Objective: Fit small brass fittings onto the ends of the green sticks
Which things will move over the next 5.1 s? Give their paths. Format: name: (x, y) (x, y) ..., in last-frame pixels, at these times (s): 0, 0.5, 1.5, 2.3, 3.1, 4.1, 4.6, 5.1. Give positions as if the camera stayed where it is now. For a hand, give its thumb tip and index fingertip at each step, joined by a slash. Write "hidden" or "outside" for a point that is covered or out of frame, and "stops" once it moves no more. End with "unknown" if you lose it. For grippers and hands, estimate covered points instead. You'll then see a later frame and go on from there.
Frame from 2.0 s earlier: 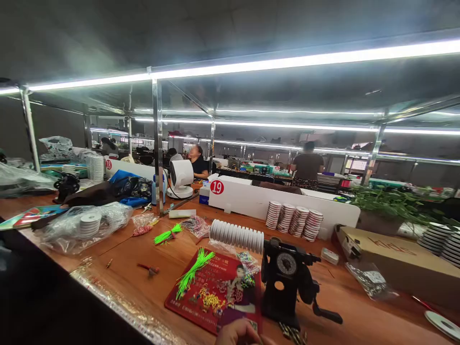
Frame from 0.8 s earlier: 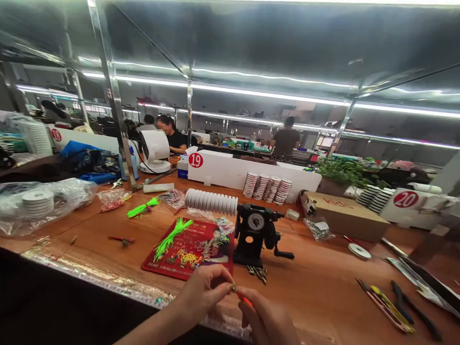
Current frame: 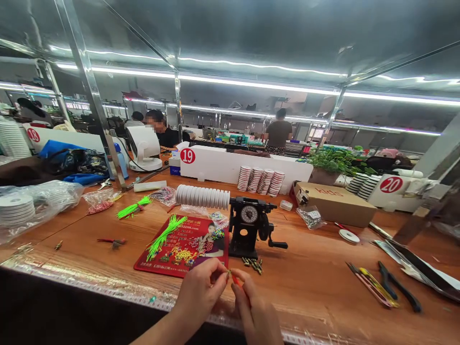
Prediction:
orange-handled needle tool: (239, 282) (245, 280) (247, 282) (243, 298) (247, 282) (246, 285) (245, 287) (242, 283)
small green stick with brass fitting: (230, 274) (230, 273) (233, 284) (232, 286) (229, 283) (233, 282) stops
left hand: (226, 273)/(228, 282) (226, 274)/(227, 282) (228, 283)/(232, 291) (233, 287)/(234, 289) (227, 287)/(226, 291) (240, 283)/(232, 290) (241, 285)/(235, 289) (239, 279)/(232, 286)
right hand: (237, 286)/(229, 274) (242, 284)/(235, 279) (245, 283)/(241, 290) (239, 296)/(237, 309) (237, 282)/(237, 297) (236, 284)/(230, 284) (238, 289)/(228, 282) (240, 287)/(230, 278)

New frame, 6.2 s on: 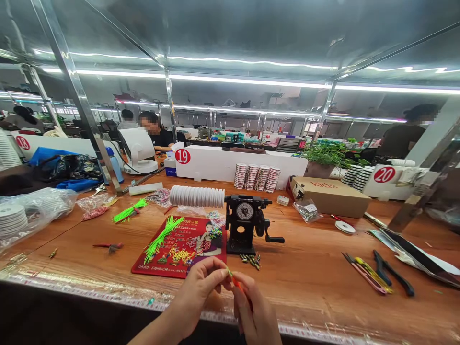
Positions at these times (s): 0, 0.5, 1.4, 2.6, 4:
small green stick with brass fitting: (229, 272) (225, 271) (227, 282) (229, 275) (231, 268)
left hand: (229, 270)/(228, 276) (221, 272)/(223, 283) (225, 282)/(224, 287) (231, 276)/(228, 280) (230, 266)/(228, 273)

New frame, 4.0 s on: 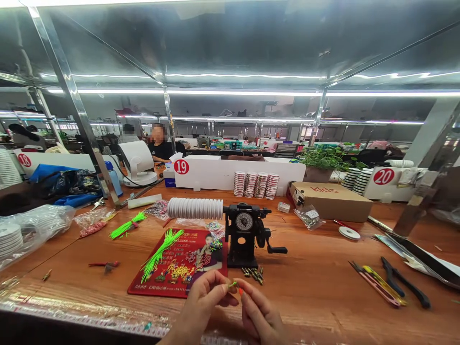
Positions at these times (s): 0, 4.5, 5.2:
orange-handled needle tool: (241, 293) (309, 286) (309, 286)
black-handled cutting pliers: (400, 281) (279, 302) (360, 278)
small green stick with brass fitting: (233, 285) (228, 287) (234, 308)
left hand: (232, 284)/(230, 291) (229, 279)/(225, 297) (238, 299)/(233, 317)
right hand: (244, 295)/(231, 281) (275, 301)/(275, 317) (233, 312)/(232, 325)

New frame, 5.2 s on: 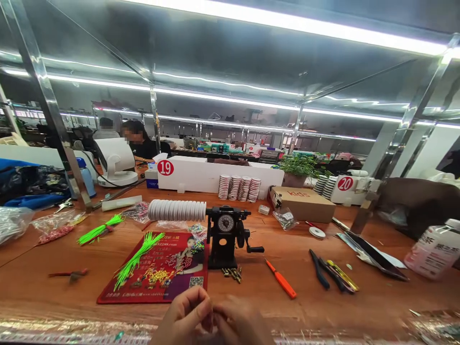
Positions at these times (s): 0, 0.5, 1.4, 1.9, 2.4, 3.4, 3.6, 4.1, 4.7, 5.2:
small green stick with brass fitting: (212, 310) (204, 315) (189, 325) (187, 325) (185, 326) (188, 327) (191, 323) (191, 325) (194, 325) (195, 326)

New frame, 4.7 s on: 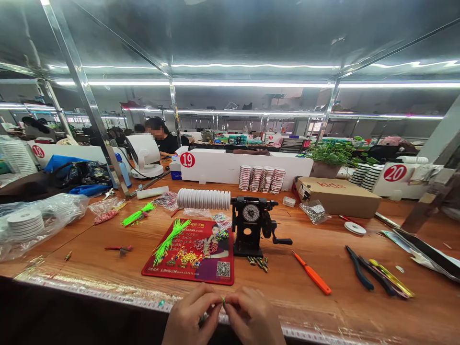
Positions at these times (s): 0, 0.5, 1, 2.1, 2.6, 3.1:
left hand: (220, 305)/(227, 308) (220, 302)/(226, 304) (224, 295)/(226, 301) (217, 293)/(221, 299) (216, 296)/(222, 301) (219, 301)/(225, 299)
right hand: (228, 303)/(222, 307) (233, 305)/(227, 311) (232, 303)/(228, 308) (236, 297)/(229, 300) (228, 297)/(230, 302) (228, 297)/(230, 303)

